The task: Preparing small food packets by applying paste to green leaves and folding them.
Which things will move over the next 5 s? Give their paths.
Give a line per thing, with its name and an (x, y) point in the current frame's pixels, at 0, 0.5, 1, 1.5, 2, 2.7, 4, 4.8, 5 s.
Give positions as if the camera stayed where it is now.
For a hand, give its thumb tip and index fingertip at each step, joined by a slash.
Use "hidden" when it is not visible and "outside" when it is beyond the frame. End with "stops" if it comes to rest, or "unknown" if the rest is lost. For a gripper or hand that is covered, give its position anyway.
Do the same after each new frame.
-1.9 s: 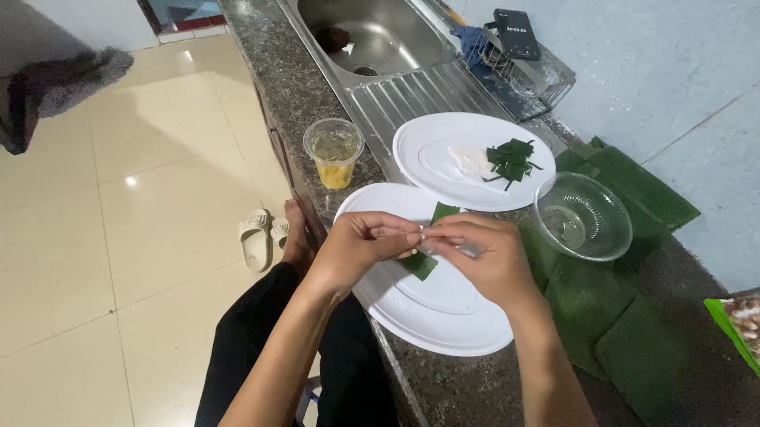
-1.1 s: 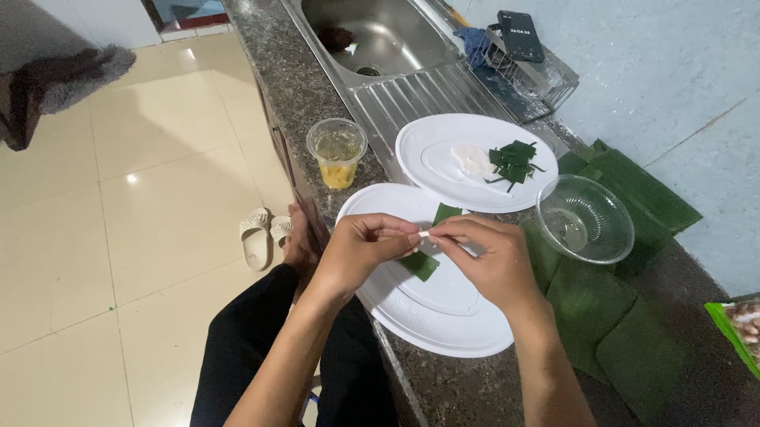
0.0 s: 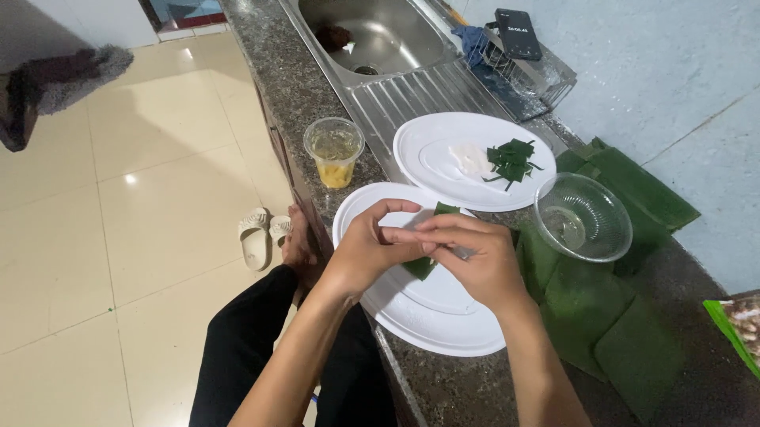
small piece of white dough: (426, 243) (426, 239) (422, 227) (428, 239) (429, 244) (427, 234) (424, 239) (426, 235) (424, 230)
left hand: (428, 249)/(414, 210) (422, 244)/(414, 212) (412, 242)/(414, 231) (429, 244)/(422, 212) (434, 255)/(418, 206) (420, 240)/(417, 222) (433, 247)/(420, 210) (417, 240)/(414, 226) (417, 240)/(416, 231)
right hand: (423, 244)/(417, 235) (426, 243)/(419, 234) (434, 236)/(424, 237) (425, 245)/(418, 228) (426, 241)/(420, 235) (434, 237)/(426, 228) (423, 241)/(420, 232) (436, 236)/(427, 229) (435, 232)/(426, 226)

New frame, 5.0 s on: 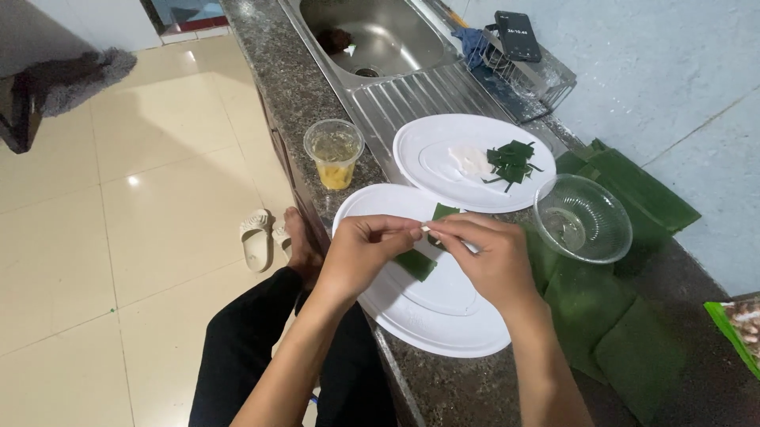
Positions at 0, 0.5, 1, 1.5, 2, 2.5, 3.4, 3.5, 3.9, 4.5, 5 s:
left hand: (418, 239)/(418, 230) (422, 243)/(421, 216) (428, 250)/(414, 208) (425, 247)/(412, 207) (418, 245)/(415, 230) (421, 238)/(418, 222) (431, 251)/(417, 207) (428, 250)/(418, 209) (419, 244)/(418, 230) (421, 242)/(418, 226) (425, 247)/(412, 214)
right hand: (436, 230)/(427, 224) (427, 245)/(422, 217) (428, 242)/(420, 234) (424, 245)/(418, 233) (436, 237)/(429, 228) (430, 241)/(425, 218) (425, 244)/(415, 235) (425, 241)/(419, 232) (433, 240)/(428, 226) (427, 241)/(421, 211) (425, 246)/(419, 234)

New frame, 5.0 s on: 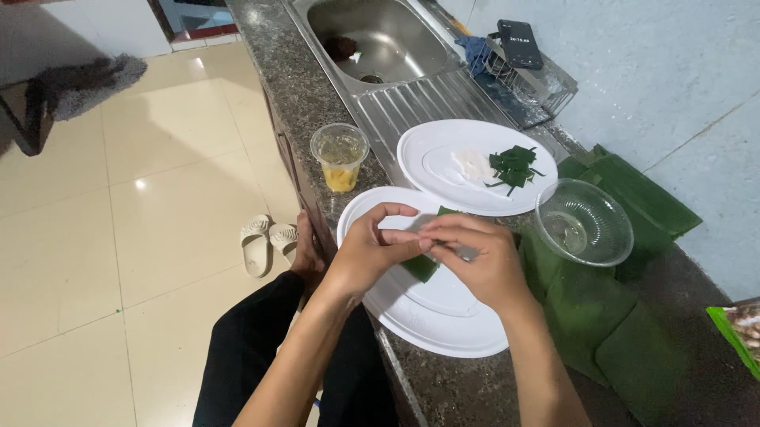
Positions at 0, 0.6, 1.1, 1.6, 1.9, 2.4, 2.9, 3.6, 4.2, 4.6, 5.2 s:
small piece of white dough: (427, 240) (429, 241) (426, 234) (423, 231) (425, 239) (425, 242) (425, 242) (424, 247) (415, 261) stops
left hand: (427, 246)/(414, 214) (426, 245)/(416, 214) (419, 244)/(415, 233) (424, 243)/(420, 231) (424, 247)/(417, 212) (427, 251)/(414, 207) (429, 253)/(411, 207) (398, 257)/(391, 235) (406, 283)/(404, 249) stops
right hand: (427, 246)/(421, 234) (427, 246)/(420, 233) (435, 236)/(428, 230) (432, 237)/(424, 210) (425, 247)/(418, 233) (424, 245)/(418, 237) (423, 246)/(416, 237) (434, 251)/(426, 244) (428, 267)/(419, 261) stops

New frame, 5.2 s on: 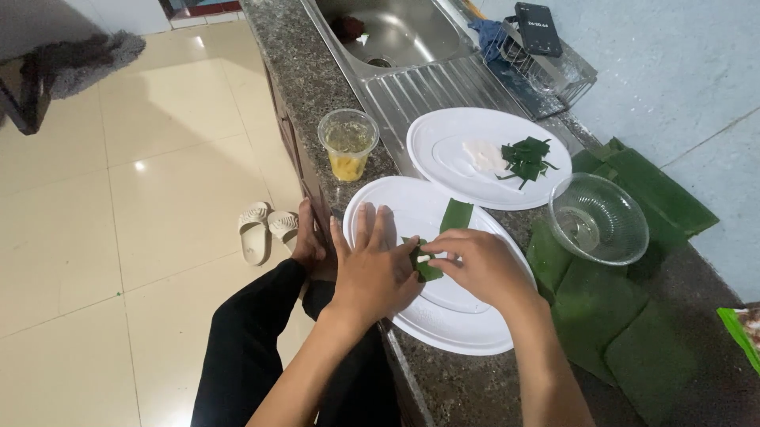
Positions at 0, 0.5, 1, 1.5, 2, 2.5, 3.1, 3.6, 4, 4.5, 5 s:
white plastic spoon: (470, 157) (470, 157) (472, 157) (472, 158) (438, 249) (434, 254) stops
right hand: (436, 266)/(427, 257) (448, 242)/(439, 237) (483, 173)/(479, 166) (485, 174)/(473, 165) (469, 268)/(444, 257) (464, 273)/(439, 265) (463, 263)/(439, 258) (465, 271)/(443, 270) (469, 264)/(447, 260) (466, 263)/(445, 259) (457, 262)/(436, 263)

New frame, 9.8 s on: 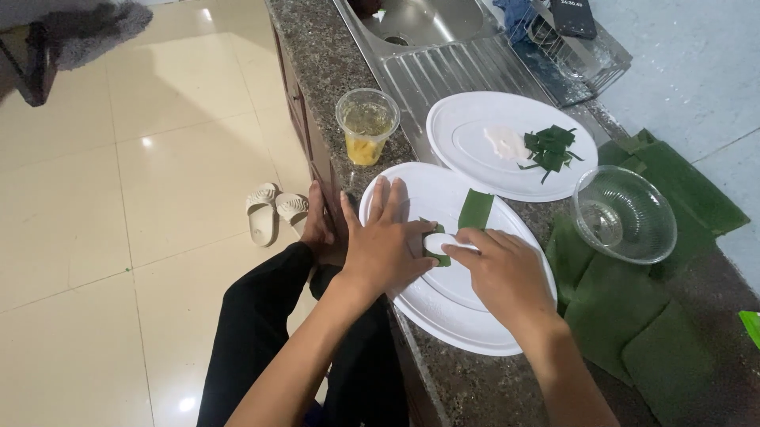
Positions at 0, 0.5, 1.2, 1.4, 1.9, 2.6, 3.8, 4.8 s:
white plastic spoon: (444, 242) (446, 239) (446, 238) (445, 240) (450, 238) (446, 250) (386, 124) (411, 169)
clear plastic cup of yellow paste: (367, 127) (367, 127) (367, 127) (367, 127) (367, 127) (367, 127) (366, 121) (395, 171)
small banana leaf piece: (436, 249) (437, 250) (437, 249) (437, 250) (436, 250) (436, 247) (432, 230) (432, 230)
left hand: (430, 264)/(429, 230) (431, 265)/(430, 230) (433, 264)/(429, 229) (434, 264)/(430, 229) (432, 266)/(430, 230) (431, 264)/(429, 230) (379, 155)/(354, 122) (398, 183)/(385, 137)
right hand: (471, 254)/(452, 252) (476, 253)/(454, 248) (473, 251)/(454, 245) (469, 252)/(451, 247) (478, 249)/(462, 244) (474, 261)/(460, 258) (408, 133)/(402, 124) (419, 171)/(406, 173)

